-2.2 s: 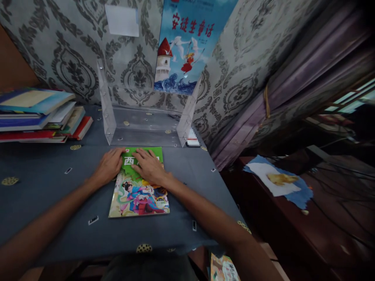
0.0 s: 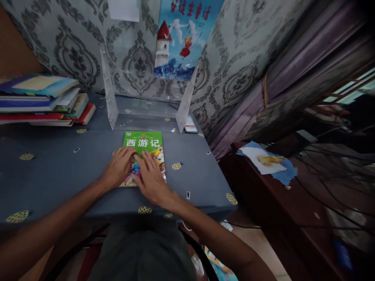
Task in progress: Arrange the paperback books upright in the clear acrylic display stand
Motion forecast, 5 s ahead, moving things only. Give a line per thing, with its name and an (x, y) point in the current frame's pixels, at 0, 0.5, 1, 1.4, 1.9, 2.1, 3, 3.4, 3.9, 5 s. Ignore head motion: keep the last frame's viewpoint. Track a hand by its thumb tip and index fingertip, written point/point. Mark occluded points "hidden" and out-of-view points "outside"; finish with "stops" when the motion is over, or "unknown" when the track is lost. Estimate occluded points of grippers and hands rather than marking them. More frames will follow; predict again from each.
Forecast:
left hand: (132, 158)/(137, 154) (132, 157)/(134, 148) (146, 158)/(149, 151) (153, 162)/(158, 154) (130, 141)/(129, 130) (131, 138)/(128, 134) (128, 136)/(132, 135) (126, 135)/(133, 138) (126, 131)/(139, 135) (136, 145)/(140, 139)
right hand: (131, 174)/(131, 156) (148, 166)/(152, 151) (158, 142)/(153, 136) (160, 143)/(156, 137) (160, 147)/(157, 140) (160, 147)/(157, 139) (161, 136)/(157, 142) (161, 137)/(155, 142) (161, 137)/(156, 141) (162, 136)/(152, 141)

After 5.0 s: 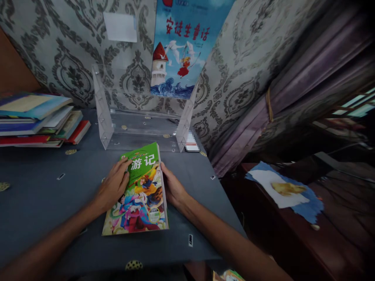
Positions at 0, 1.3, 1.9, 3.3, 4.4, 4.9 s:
green illustrated paperback (西游记): (139, 188) (124, 194) (124, 194) (127, 186) stops
left hand: (128, 172)/(133, 162) (130, 169)/(133, 162) (132, 173)/(135, 163) (134, 233)/(148, 212) (124, 204)/(129, 211) (118, 173)/(117, 157)
right hand: (158, 162)/(147, 167) (144, 183)/(142, 172) (169, 159)/(163, 152) (159, 168)/(153, 165) (129, 211)/(139, 184) (128, 224)/(138, 187)

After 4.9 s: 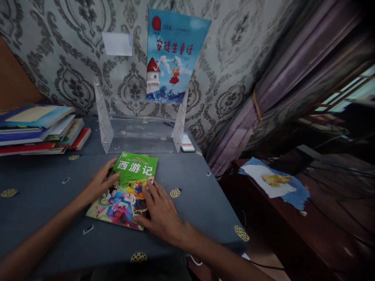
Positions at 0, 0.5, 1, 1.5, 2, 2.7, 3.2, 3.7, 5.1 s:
green illustrated paperback (西游记): (128, 186) (131, 190) (145, 177) (151, 170) (154, 168) (154, 170) (151, 165) (151, 161) (183, 94)
left hand: (120, 173)/(119, 160) (124, 168)/(121, 163) (133, 155)/(131, 150) (129, 153)/(130, 159) (141, 165)/(136, 160) (141, 168)/(136, 163) (139, 168)/(136, 162) (135, 163)/(132, 159) (155, 98)/(154, 83)
right hand: (132, 220)/(139, 187) (140, 209)/(147, 180) (166, 166)/(169, 159) (180, 154)/(169, 149) (179, 165)/(171, 160) unknown

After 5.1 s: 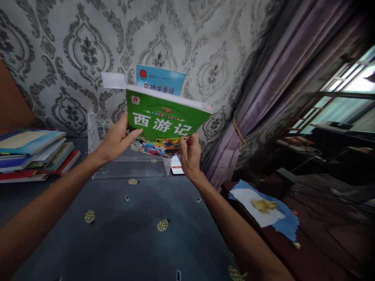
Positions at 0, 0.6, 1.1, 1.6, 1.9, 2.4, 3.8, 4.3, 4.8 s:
green illustrated paperback (西游记): (163, 130) (154, 151) (153, 150) (161, 121) (160, 129) (160, 124) (149, 104) (157, 106) (157, 115)
left hand: (140, 130)/(140, 117) (137, 150)/(136, 141) (138, 149)/(138, 140) unknown
right hand: (181, 138)/(181, 138) (170, 156)/(170, 157) (170, 155)/(171, 157) (179, 129)/(179, 129) (176, 138)/(176, 138) (176, 134)/(177, 132) (166, 106)/(167, 106) (174, 109)/(173, 107) (173, 114)/(173, 116)

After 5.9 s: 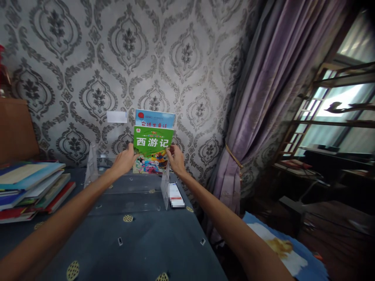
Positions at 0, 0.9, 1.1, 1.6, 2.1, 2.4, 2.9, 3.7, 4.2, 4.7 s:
blue paperback with cream text panel: (25, 174) (25, 174) (25, 174) (25, 174) (25, 174) (25, 174) (25, 174) (25, 174) (17, 174) (14, 181)
left hand: (137, 154)/(134, 150) (138, 155)/(132, 151) (138, 155)/(131, 152) (137, 154)/(131, 152) (136, 151)/(132, 153) (136, 152)/(132, 153) (135, 153)/(132, 154) (109, 170)/(110, 167) (29, 186)/(19, 183) (13, 203)/(19, 195)
right hand: (167, 149)/(167, 148) (167, 152)/(166, 150) (167, 152)/(166, 150) (167, 153)/(166, 150) (168, 152)/(166, 150) (168, 153)/(166, 150) (168, 154)/(167, 151) (167, 157)/(170, 154) (151, 196)/(151, 188) (123, 236)/(120, 229)

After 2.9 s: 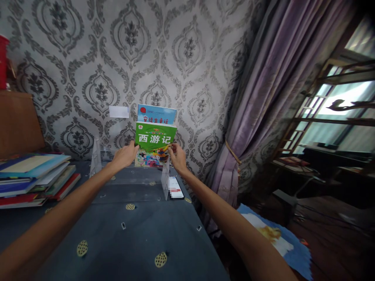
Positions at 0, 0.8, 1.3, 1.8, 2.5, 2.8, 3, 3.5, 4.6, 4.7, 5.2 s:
blue paperback with cream text panel: (32, 165) (32, 165) (27, 165) (25, 171) (21, 227) (35, 257) (49, 258) (91, 266) (89, 272) stops
left hand: (137, 147)/(134, 148) (113, 162)/(113, 159) (40, 175)/(31, 172) (28, 189)/(31, 182) (15, 278)/(28, 252) outside/(51, 272) (70, 279)/(75, 272) (129, 277)/(131, 254) (83, 239)/(89, 227) (82, 239)/(89, 227) (81, 250)/(88, 234)
right hand: (169, 148)/(168, 145) (168, 151)/(170, 148) (153, 186)/(153, 179) (127, 221)/(124, 215) (126, 224)/(123, 221) (126, 225)/(121, 224) (123, 227)/(120, 227) (127, 227)/(123, 225) (127, 232)/(122, 227) (127, 232)/(123, 227) (127, 242)/(122, 235)

